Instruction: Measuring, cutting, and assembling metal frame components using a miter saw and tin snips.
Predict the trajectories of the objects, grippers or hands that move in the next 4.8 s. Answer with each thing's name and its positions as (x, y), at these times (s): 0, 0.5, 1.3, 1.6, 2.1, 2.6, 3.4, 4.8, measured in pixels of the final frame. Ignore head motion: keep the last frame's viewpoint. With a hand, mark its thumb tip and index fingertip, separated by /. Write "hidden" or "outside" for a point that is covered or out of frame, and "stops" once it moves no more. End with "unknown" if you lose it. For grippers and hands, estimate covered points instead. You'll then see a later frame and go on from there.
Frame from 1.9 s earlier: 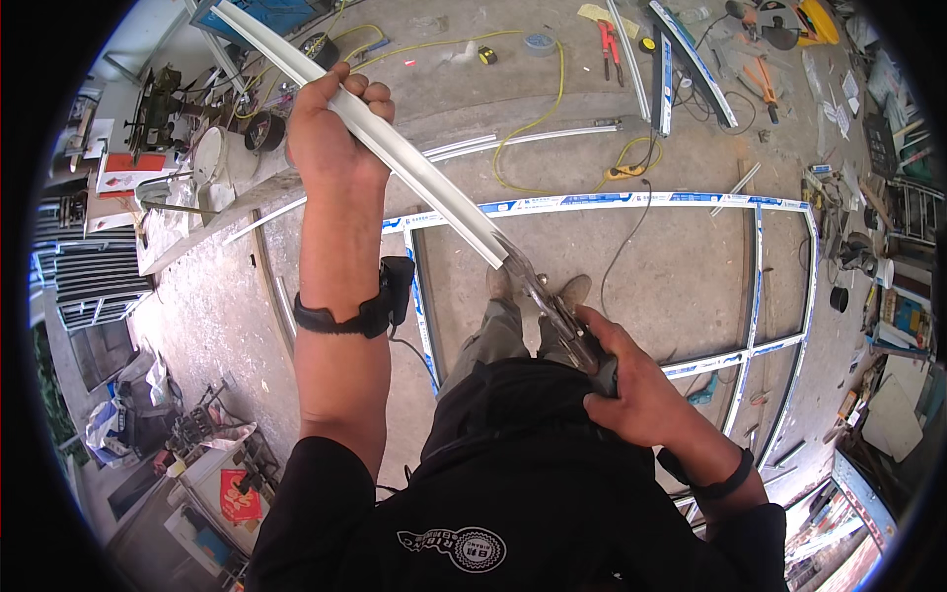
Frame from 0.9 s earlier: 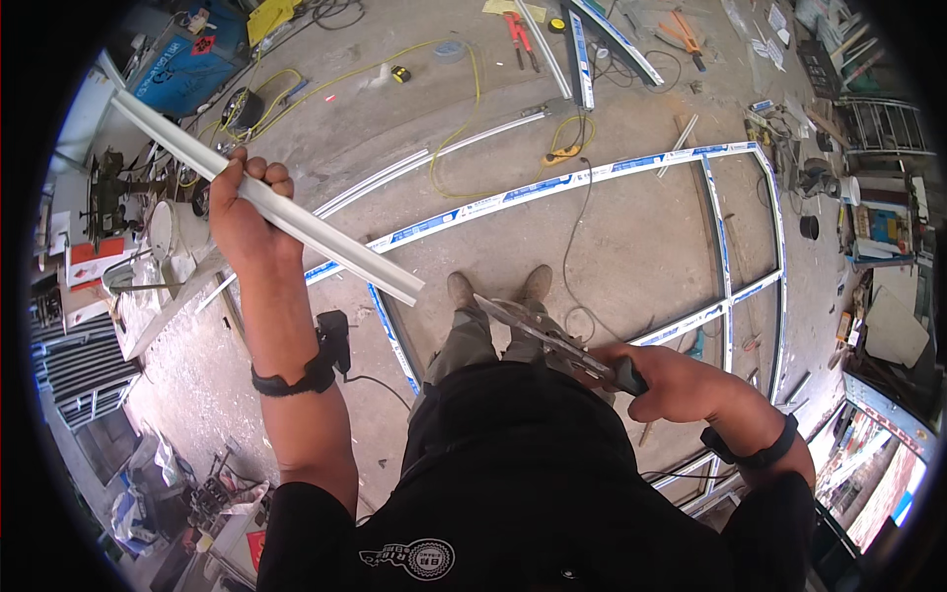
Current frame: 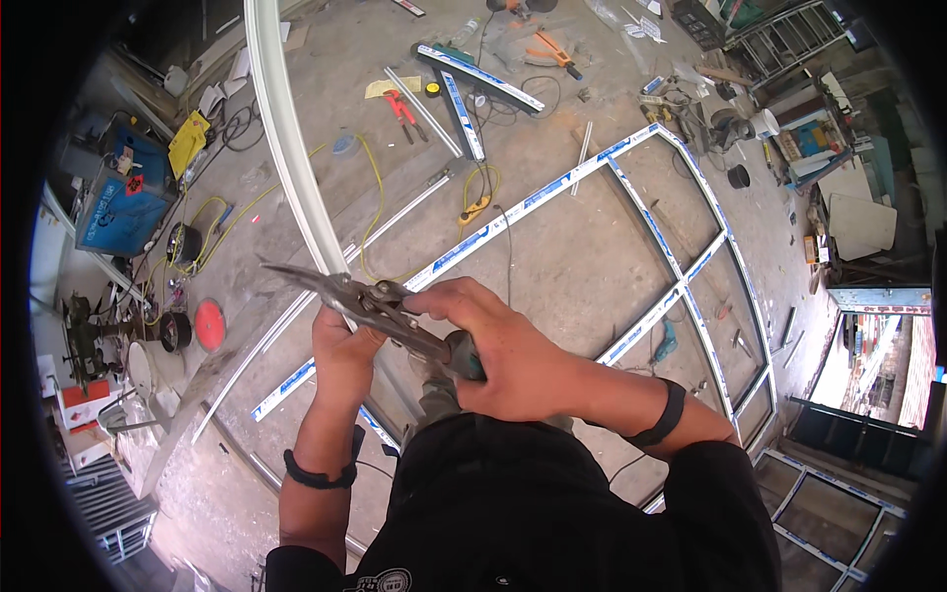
white aluminium trim strip: (311, 215) (336, 227) (440, 261) (301, 270) (235, 290) (232, 291) (235, 284) (247, 278)
tin snips with green handles: (388, 315) (382, 304) (487, 291) (486, 356) (456, 393) (447, 396) (437, 388) (444, 398)
left hand: (391, 310)/(380, 292) (395, 288)/(386, 266) (470, 301)/(465, 284) (294, 232)/(305, 242) (214, 257)/(221, 265) (208, 259)/(215, 260) (217, 247)/(222, 254) (225, 238)/(230, 239)
right hand: (465, 371)/(420, 302) (459, 385)/(414, 329) (486, 376)/(478, 281) (508, 433)/(485, 357) (514, 472)/(476, 385) (511, 471)/(464, 382) (495, 461)/(453, 372) (500, 460)/(453, 386)

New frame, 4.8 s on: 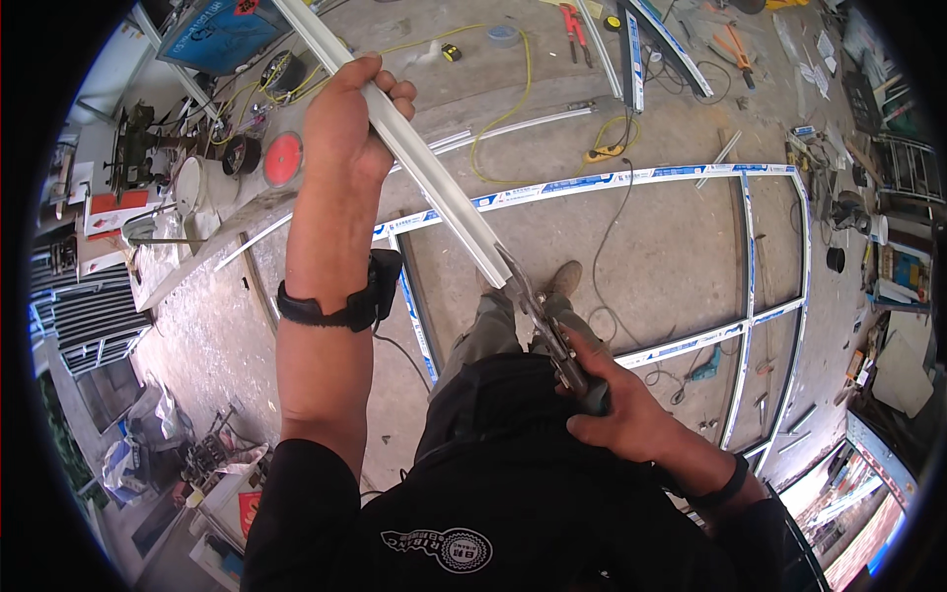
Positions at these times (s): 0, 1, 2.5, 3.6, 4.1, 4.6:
white aluminium trim strip: (380, 112) (380, 114) (390, 82) (490, 115) (501, 122) hidden
tin snips with green handles: (552, 334) (550, 330) (560, 311) (571, 346) (565, 352) (575, 345)
left hand: (373, 58)/(377, 63) (378, 66)/(378, 74) (373, 14)/(374, 22) (539, 47)/(537, 60) (556, 57)/(547, 72) unknown
right hand: (577, 421)/(568, 326) (577, 419)/(564, 335) (610, 413)/(575, 334) (644, 407)/(605, 325) (641, 408)/(600, 331) (649, 399)/(606, 323)

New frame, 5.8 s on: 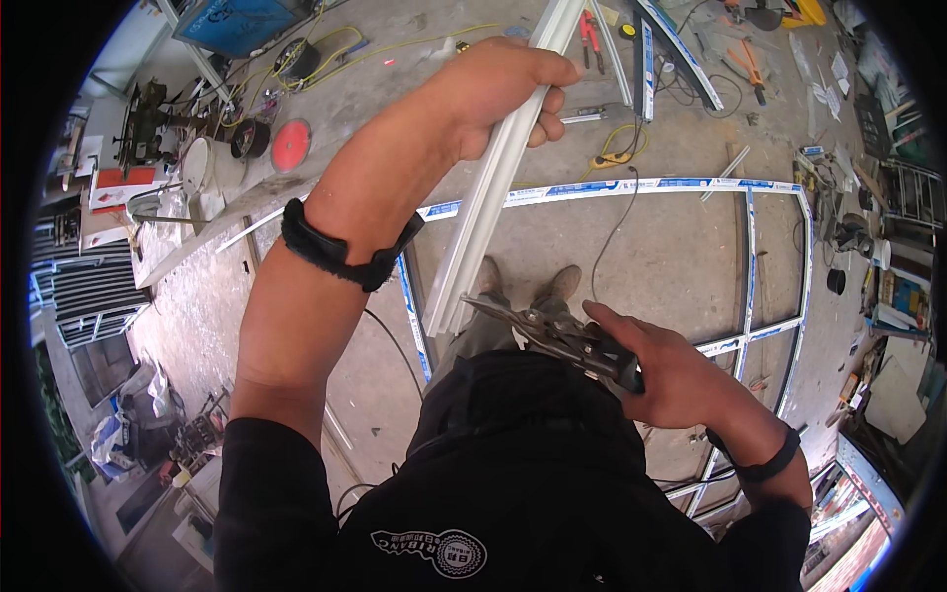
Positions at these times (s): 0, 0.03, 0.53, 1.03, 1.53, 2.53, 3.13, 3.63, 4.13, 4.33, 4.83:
white aluminium trim strip: (518, 121) (518, 121) (411, 85) (477, 112) (497, 249) (512, 102) (357, 73) (354, 77) (366, 71) stops
tin snips with green handles: (559, 336) (559, 336) (580, 324) (637, 241) (617, 161) (573, 163) (547, 299) stops
left hand: (581, 69)/(567, 82) (580, 70)/(566, 82) (475, 22)/(467, 34) (484, 164)/(479, 144) (524, 260)/(493, 244) (552, 130)/(574, 149) (365, 43)/(385, 58) (360, 46)/(379, 64) (385, 48)/(402, 65) (387, 44)/(403, 62) (395, 49)/(407, 65)
right hand: (629, 397)/(595, 314) (628, 395)/(594, 313) (643, 380)/(621, 321) (645, 328)/(647, 257) (652, 240)/(674, 168) (580, 265)/(584, 206) (599, 404)/(575, 321) (596, 400)/(577, 315) (594, 398)/(568, 331) (588, 404)/(563, 332) (587, 406)/(563, 336)

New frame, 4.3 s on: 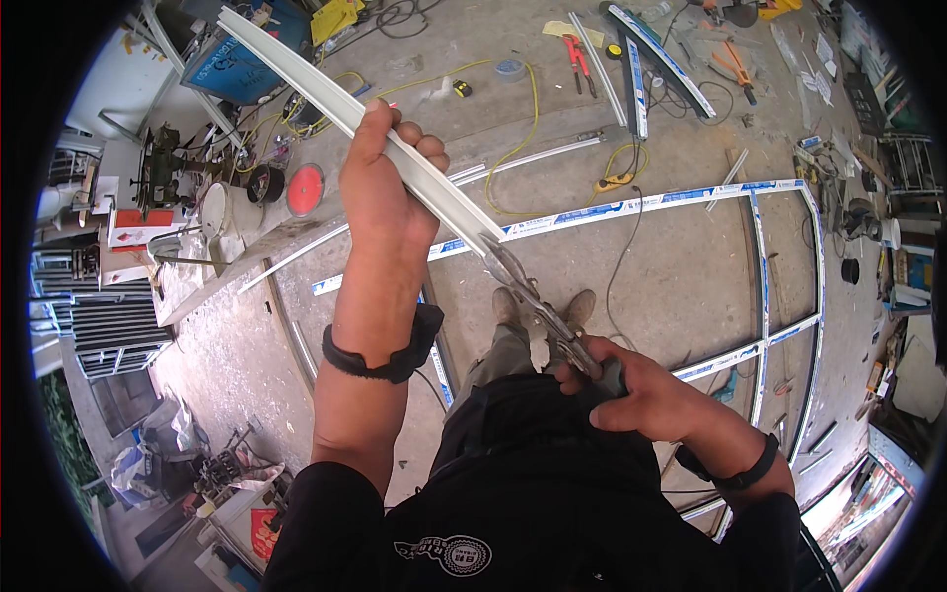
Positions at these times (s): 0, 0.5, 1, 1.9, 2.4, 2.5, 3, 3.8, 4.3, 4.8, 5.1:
white aluminium trim strip: (367, 126) (369, 124) (380, 120) (403, 133) (400, 128) (383, 121) (350, 140) (413, 159) (485, 153) (559, 136) (570, 93)
tin snips with green handles: (547, 315) (548, 320) (543, 324) (534, 328) (534, 324) (544, 323) (566, 290) (608, 271) (641, 267) (666, 256) (676, 228)
left hand: (381, 101)/(396, 116) (388, 104)/(401, 118) (398, 99)/(409, 115) (429, 120)/(437, 139) (423, 113)/(438, 131) (397, 103)/(420, 121) (387, 116)/(411, 108) (464, 141)/(464, 112) (542, 141)/(533, 107) (613, 133)/(592, 99) (623, 92)/(605, 66)
right hand: (594, 417)/(568, 352) (593, 419)/(569, 355) (586, 419)/(565, 365) (586, 418)/(548, 374) (583, 424)/(543, 368) (594, 423)/(554, 364) (589, 394)/(578, 298) (609, 380)/(616, 281) (634, 371)/(645, 275) (656, 351)/(672, 259) (662, 321)/(685, 233)

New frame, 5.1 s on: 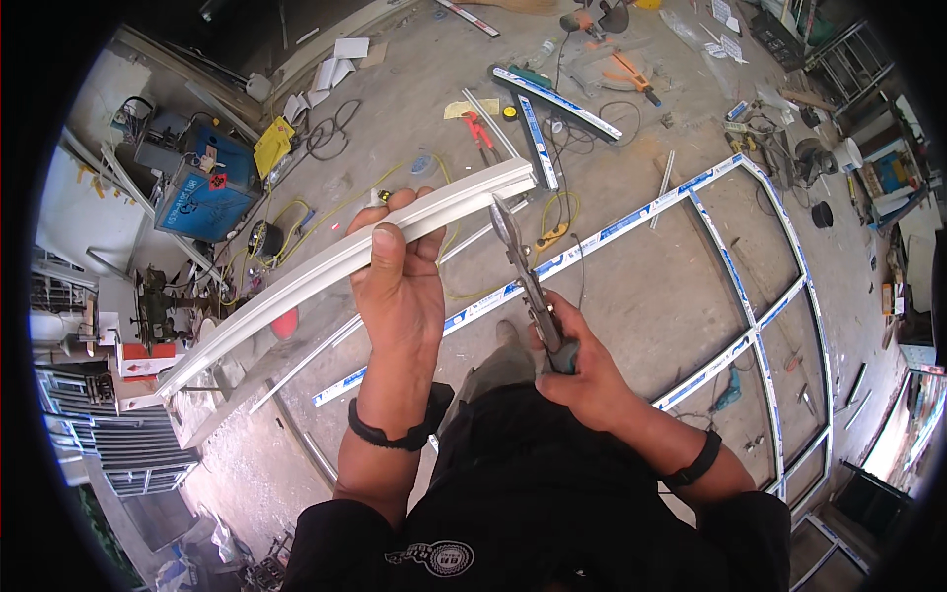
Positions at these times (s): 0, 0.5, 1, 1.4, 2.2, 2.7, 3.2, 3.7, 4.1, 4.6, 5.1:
white aluminium trim strip: (349, 252) (340, 177) (343, 136) (365, 120) (463, 103) (449, 85) (491, 131) (529, 108) (549, 105) (535, 112) (517, 100)
tin snips with green handles: (533, 293) (529, 242) (551, 245) (620, 183) (595, 139) (588, 93) (586, 109) stops
dark frame profile with blue-white film: (559, 102) (559, 102) (559, 102) (559, 102) (559, 102) (559, 102) (559, 102) (559, 102) (540, 99) (528, 123) (519, 103)
left hand: (379, 234)/(382, 206) (369, 157)/(376, 141) (392, 114)/(395, 117) (387, 111)/(376, 116) (472, 96)/(469, 102) (452, 77)/(457, 83) (462, 134)/(465, 127) (533, 110)/(537, 109) (544, 94)/(529, 89) (541, 116)/(531, 123) (512, 91)/(517, 106)
right hand: (543, 380)/(546, 293) (518, 318)/(534, 253) (578, 293)/(577, 236) (647, 208)/(641, 180) (617, 144)/(616, 132) (603, 93)/(601, 80) (602, 109)/(597, 99) (589, 116)/(588, 102) (589, 126)/(588, 121) (582, 129)/(577, 125) (568, 117)/(566, 109)

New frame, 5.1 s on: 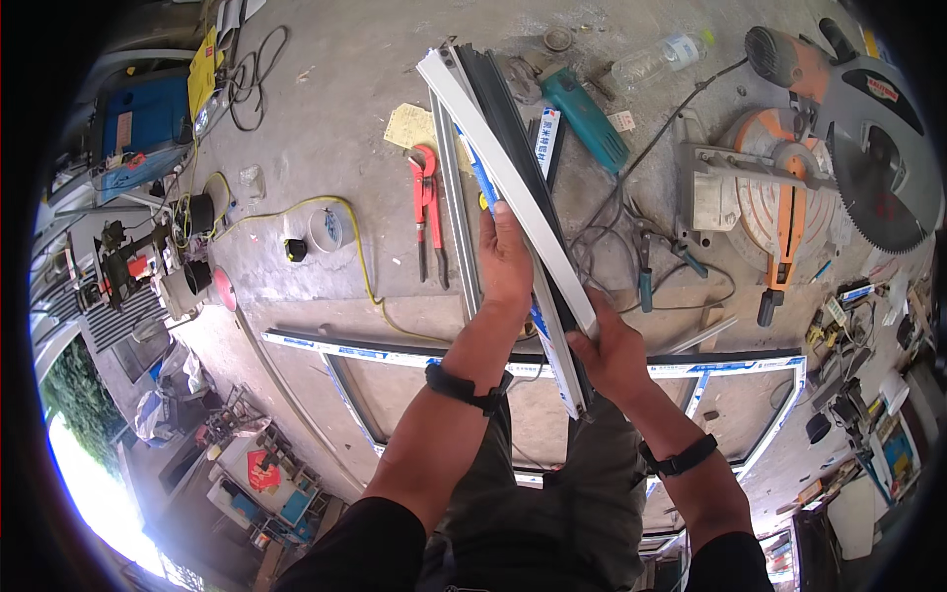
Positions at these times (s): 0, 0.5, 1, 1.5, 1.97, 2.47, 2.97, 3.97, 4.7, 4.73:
white aluminium trim strip: (518, 192) (506, 216) (492, 234) (497, 249) (496, 246) (501, 253) (503, 237) (493, 246) stops
dark frame profile with blue-white film: (511, 215) (488, 225) (474, 233) (484, 252) (484, 248) (488, 252) (493, 236) (466, 249) stops
left hand: (497, 201)/(514, 199) (477, 216)/(496, 222) (455, 205)/(476, 214) (454, 187)/(472, 197) (447, 180)/(460, 188) (484, 199)/(467, 199) (530, 217)/(478, 191) (515, 342)/(449, 283) (533, 359)/(451, 273) (533, 359)/(450, 273)
right hand: (571, 334)/(594, 287) (536, 340)/(562, 295) (530, 332)/(541, 280) (521, 326)/(529, 273) (512, 315)/(526, 268) (503, 326)/(526, 285) (498, 323)/(532, 292) (489, 276)/(521, 236) stops

